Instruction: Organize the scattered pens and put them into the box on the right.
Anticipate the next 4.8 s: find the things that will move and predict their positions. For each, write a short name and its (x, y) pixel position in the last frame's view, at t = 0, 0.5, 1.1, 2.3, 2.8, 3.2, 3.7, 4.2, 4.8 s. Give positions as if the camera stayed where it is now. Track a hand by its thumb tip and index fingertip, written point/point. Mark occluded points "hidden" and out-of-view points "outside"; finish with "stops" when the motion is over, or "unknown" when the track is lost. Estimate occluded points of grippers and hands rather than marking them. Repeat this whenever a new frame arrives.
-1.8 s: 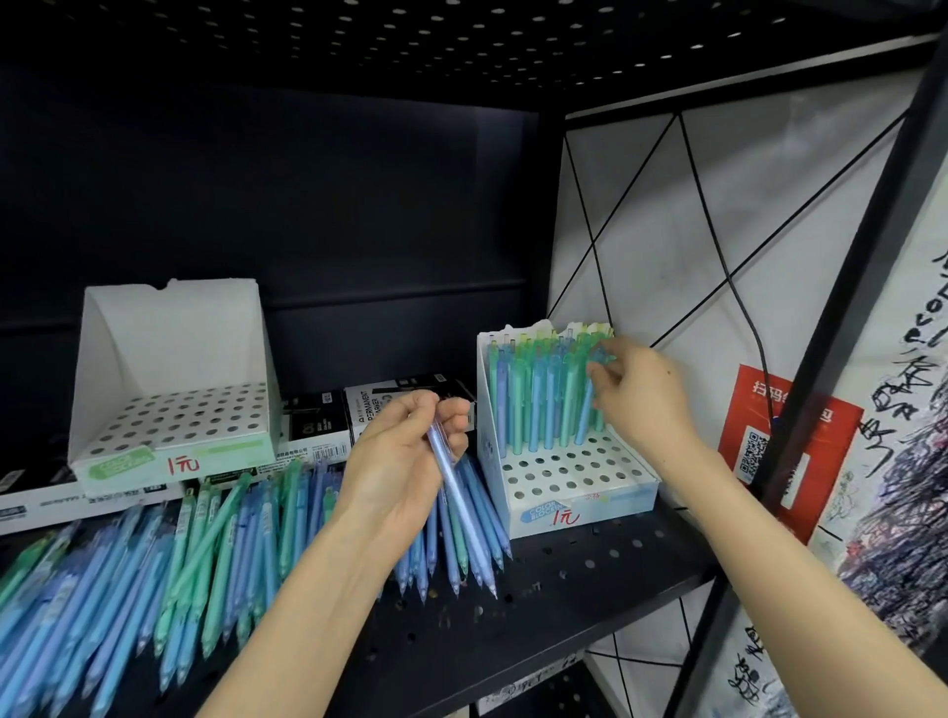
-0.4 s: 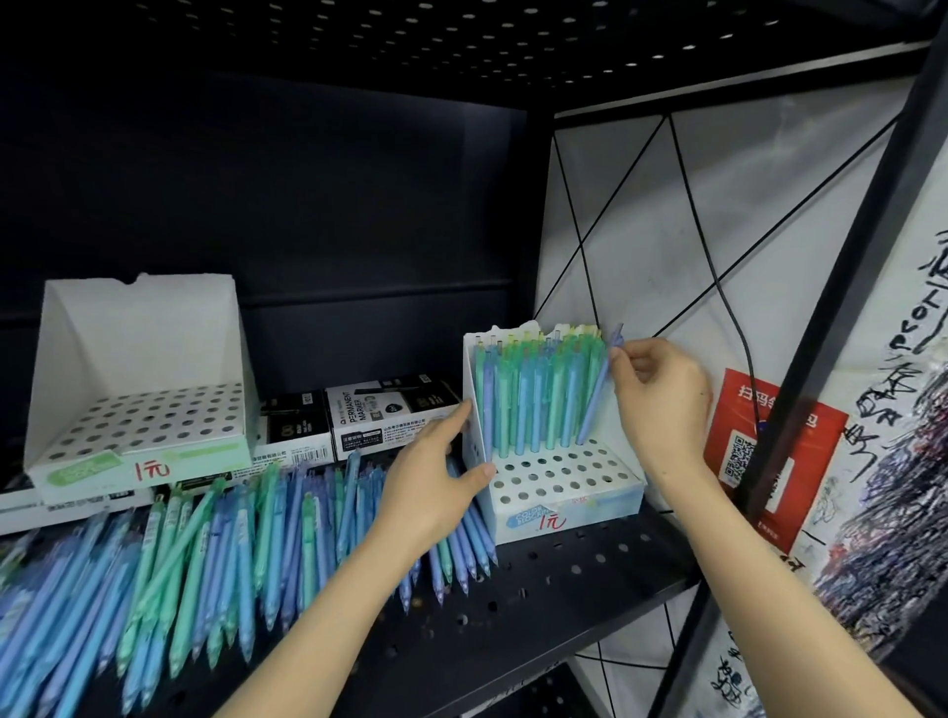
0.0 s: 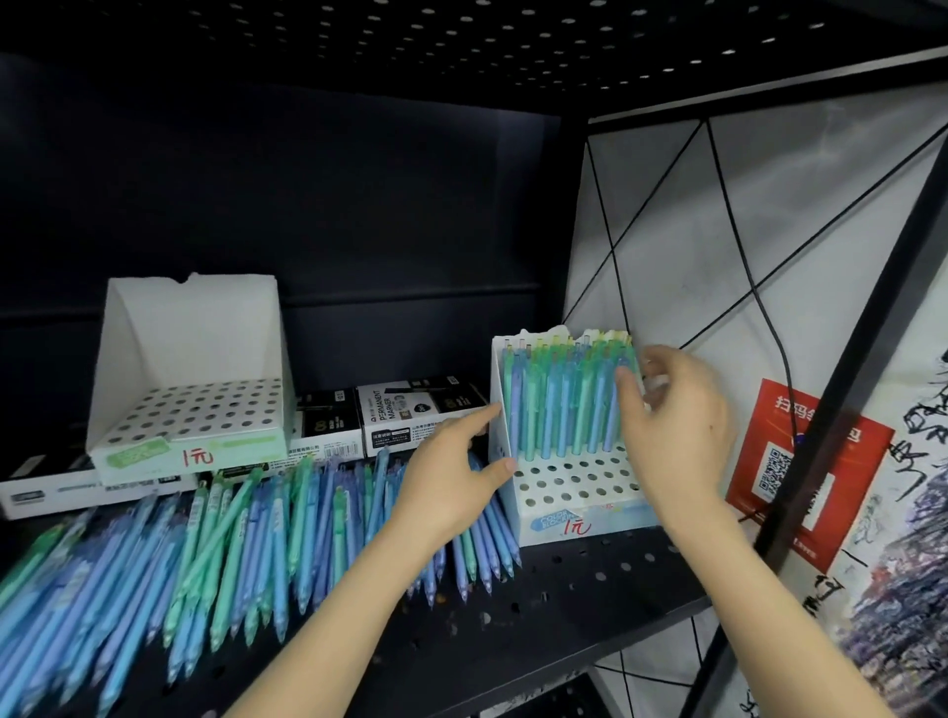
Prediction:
purple pen: hidden hidden hidden (381, 560) (382, 530) (406, 479) (638, 377) (644, 398) (629, 402)
green pen: hidden hidden hidden hidden (221, 517) (268, 470) (423, 422) (488, 403) (496, 406)
purple pen: hidden hidden hidden (175, 525) (164, 518) (221, 502) (409, 434) (468, 418) (473, 415)
left hand: (513, 450)/(499, 389) (195, 537)/(178, 505) (234, 526)/(185, 500) (234, 523)/(182, 529) (234, 463)/(203, 490) (284, 433)/(284, 459) (425, 384)/(431, 406) (492, 389)/(512, 407) (497, 397)/(516, 413)
right hand: (623, 363)/(640, 348) (339, 510)/(357, 466) (299, 506)/(330, 471) (314, 490)/(344, 486) (344, 467)/(383, 487) (405, 403)/(403, 422) (671, 333)/(643, 339) (663, 361)/(660, 343) (624, 351)/(637, 352)

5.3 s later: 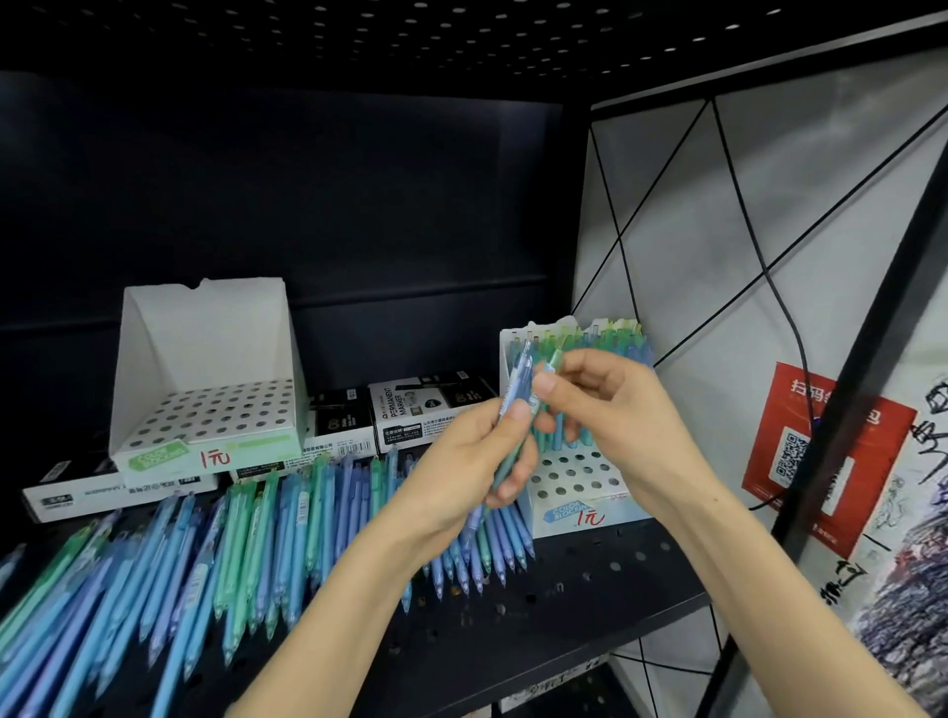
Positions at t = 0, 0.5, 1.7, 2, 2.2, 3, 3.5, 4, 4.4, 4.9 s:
green pen: (527, 417) (559, 403) (530, 417) stops
purple pen: (504, 417) (451, 401) (577, 397) (548, 415) stops
green pen: hidden hidden hidden hidden hidden hidden hidden (371, 535) (387, 494) (566, 422)
light blue pen: hidden hidden hidden hidden hidden hidden hidden (180, 554) (162, 529) (422, 378)
left hand: (530, 398)/(555, 429) (458, 386)/(478, 393) (530, 440)/(506, 379) (527, 451)/(509, 380) (507, 435)/(502, 389) (213, 602)/(176, 535) (219, 553)/(161, 507) (184, 552)/(151, 565) (129, 544)/(152, 556) (396, 418)/(417, 405)
right hand: (529, 375)/(530, 386) (566, 346)/(576, 357) (592, 345)/(590, 347) (546, 378)/(548, 390) (559, 370)/(568, 359) (275, 549)/(331, 476) (307, 523)/(357, 454) (346, 499)/(356, 461) (383, 471)/(383, 444) (577, 383)/(555, 395)

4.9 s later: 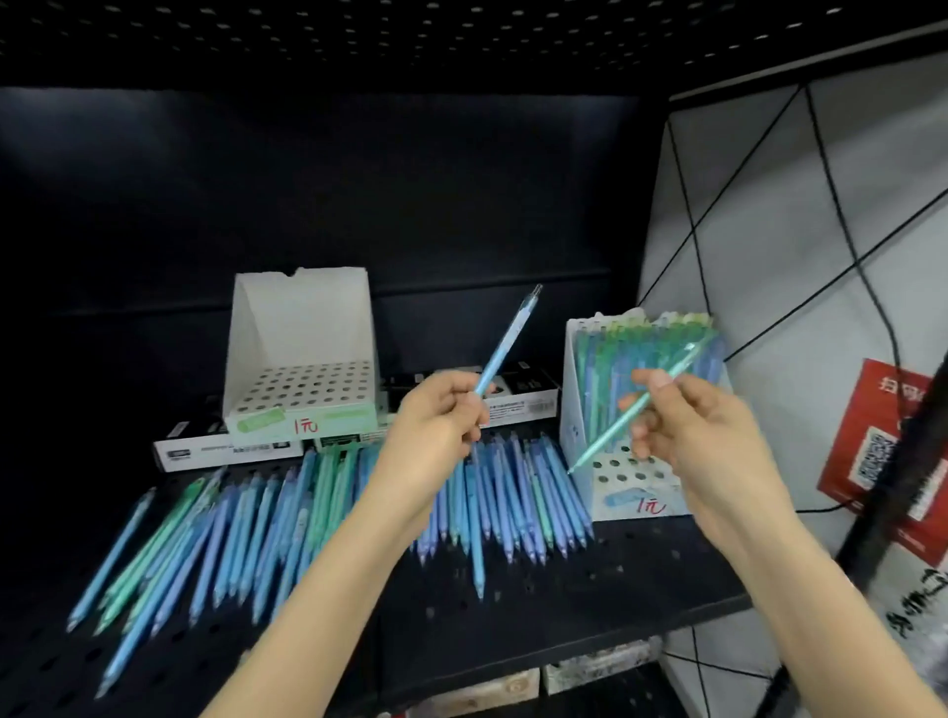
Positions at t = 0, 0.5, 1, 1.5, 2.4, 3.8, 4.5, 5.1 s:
green pen: (637, 407) (659, 387) (656, 383) (632, 401) stops
light blue pen: (498, 360) (570, 363) (577, 369) (580, 370) (676, 398) (651, 402) stops
purple pen: hidden hidden hidden hidden hidden hidden (491, 478) (489, 458)
left hand: (472, 396)/(493, 385) (545, 396)/(568, 388) (550, 403)/(572, 394) (554, 405)/(575, 395) (584, 425)/(584, 380) (313, 505)/(260, 466) (308, 505)/(284, 491) (271, 486)/(280, 488)
right hand: (649, 370)/(627, 381) (658, 358)/(657, 374) (655, 358)/(649, 365) (628, 381)/(633, 389) (676, 365)/(679, 353) (462, 486)/(510, 453) (470, 467)/(491, 449) (478, 446)/(474, 460)

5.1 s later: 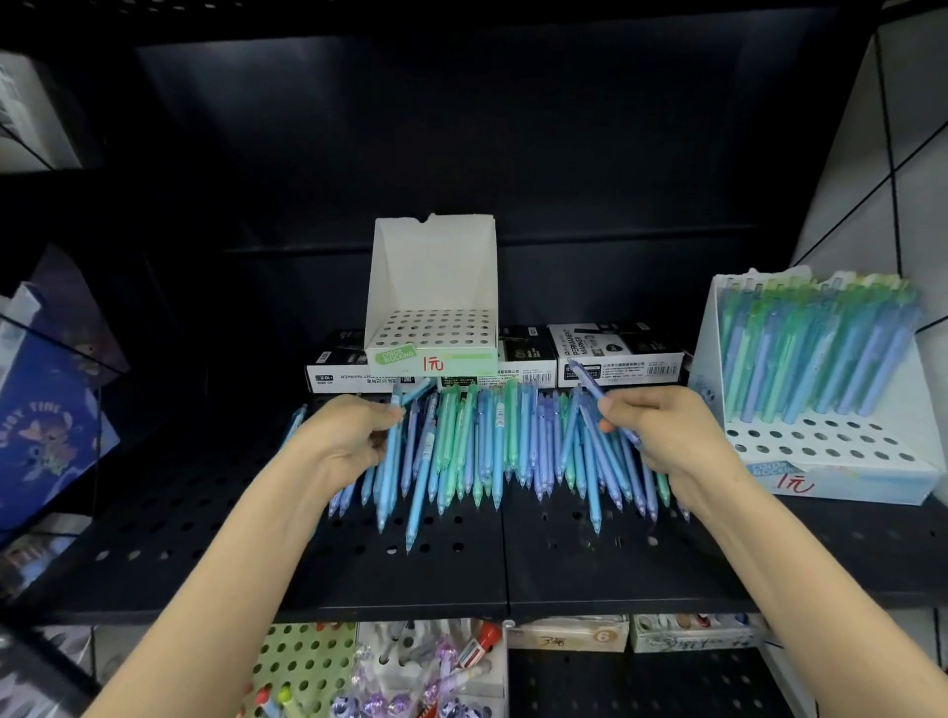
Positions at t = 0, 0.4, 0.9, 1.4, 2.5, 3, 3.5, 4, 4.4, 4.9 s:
purple pen: (612, 412) (645, 387) (892, 328) (874, 351) (837, 369) (837, 369) (837, 369) (837, 369) (837, 369) hidden
light blue pen: (390, 459) (362, 488) (560, 415) (677, 393) (816, 358) (883, 371) (862, 370) (862, 370) (862, 370) hidden
light blue pen: (388, 416) (393, 412) (598, 317) (722, 297) (768, 303) (754, 316) (790, 329) outside (922, 364) (894, 369)
left hand: (400, 414)/(407, 417) (390, 424)/(410, 422) (578, 354)/(591, 338) (689, 345)/(710, 320) (717, 356)/(742, 358) (700, 360)/(726, 359) (721, 371)/(744, 364) (736, 391)/(728, 337) (735, 423)/(716, 334) (702, 400)/(696, 350)
right hand: (599, 399)/(593, 413) (634, 393)/(621, 397) (868, 332)/(847, 337) (859, 361)/(859, 344) (878, 310)/(860, 313) (925, 318)/(924, 326) (886, 319)/(902, 312) outside (926, 327)/(932, 335) (881, 342)/(885, 330)

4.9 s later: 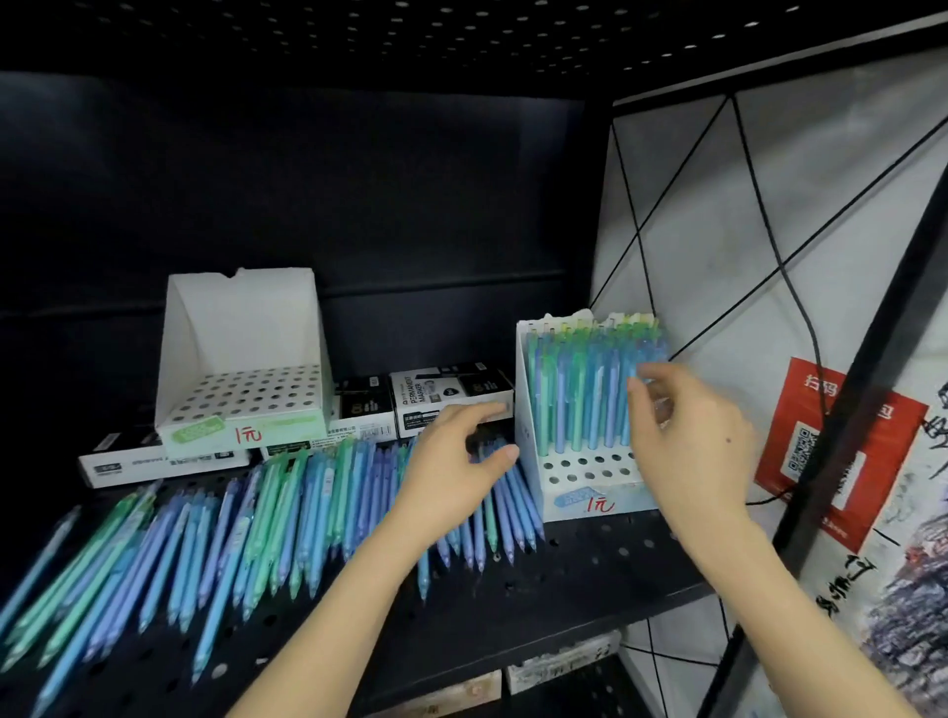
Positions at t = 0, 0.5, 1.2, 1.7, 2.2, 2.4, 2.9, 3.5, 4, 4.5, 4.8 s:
light blue pen: hidden hidden (418, 508) (418, 506) (521, 398) (604, 377) (547, 419) stops
green pen: hidden hidden (286, 516) (279, 505) (287, 481) (375, 432) (479, 387) (536, 399) (695, 377) (668, 389) (663, 394)
left hand: (513, 440)/(507, 392) (312, 504)/(269, 465) (309, 502)/(278, 467) (297, 501)/(275, 482) (293, 487)/(295, 470) (372, 450)/(380, 431) (464, 413)/(476, 393) (515, 436)/(527, 409) (546, 430)/(519, 366) (546, 441)/(520, 368) (546, 443)/(521, 370)
right hand: (633, 375)/(638, 363) (375, 479)/(419, 451) (380, 472)/(406, 439) (379, 474)/(411, 453) (521, 365)/(511, 384) (613, 357)/(603, 344) (552, 402)/(553, 407) (548, 370)/(542, 369) (713, 335)/(707, 325) (676, 347)/(674, 358) (670, 360)/(673, 368)

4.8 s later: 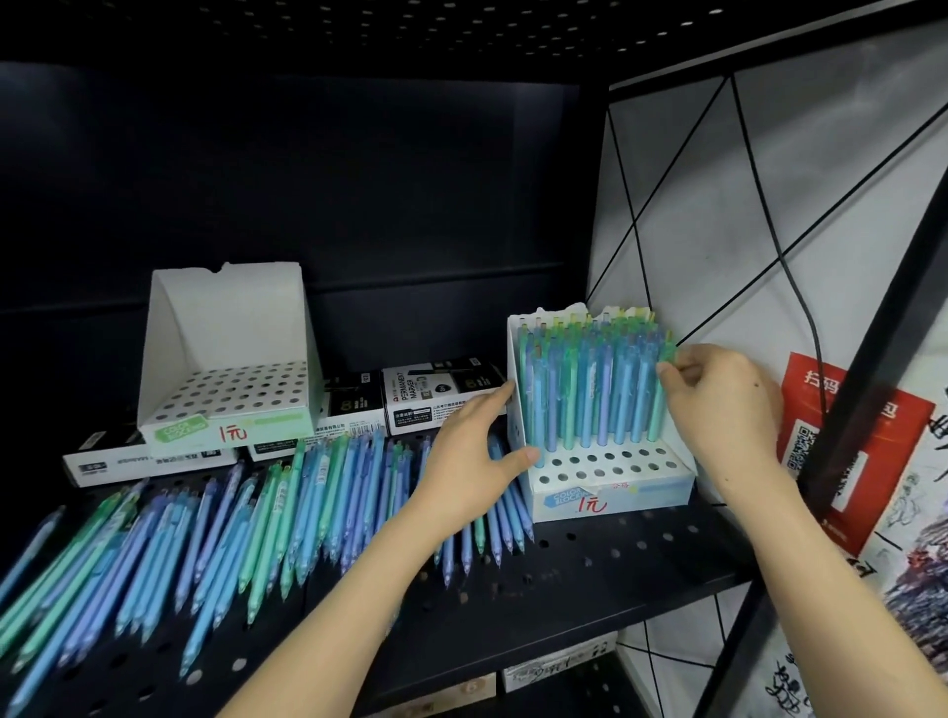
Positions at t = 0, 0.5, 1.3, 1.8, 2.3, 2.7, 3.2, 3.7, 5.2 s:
light blue pen: (400, 570) (400, 570) (421, 535) (423, 521) (434, 482) (604, 401) (562, 414) (548, 420) (548, 420)
light blue pen: hidden hidden (305, 491) (288, 482) (289, 458) (406, 383) (475, 357) (494, 371) (569, 420)
green pen: hidden hidden (274, 562) (243, 581) (221, 593) (384, 517) (441, 492) (440, 475) (515, 412)
left hand: (537, 442)/(513, 367) (362, 453)/(338, 416) (339, 491)/(303, 459) (311, 459)/(302, 484) (293, 448)/(320, 459) (410, 380)/(438, 383) (464, 370)/(485, 377) (483, 382)/(507, 399) (531, 426)/(535, 366)
right hand: (667, 356)/(671, 364) (423, 465)/(445, 430) (388, 471)/(410, 444) (405, 450)/(422, 436) (461, 412)/(449, 397) (644, 338)/(645, 332) (565, 362)/(570, 364) (527, 320)/(512, 338) (577, 366)/(555, 371)

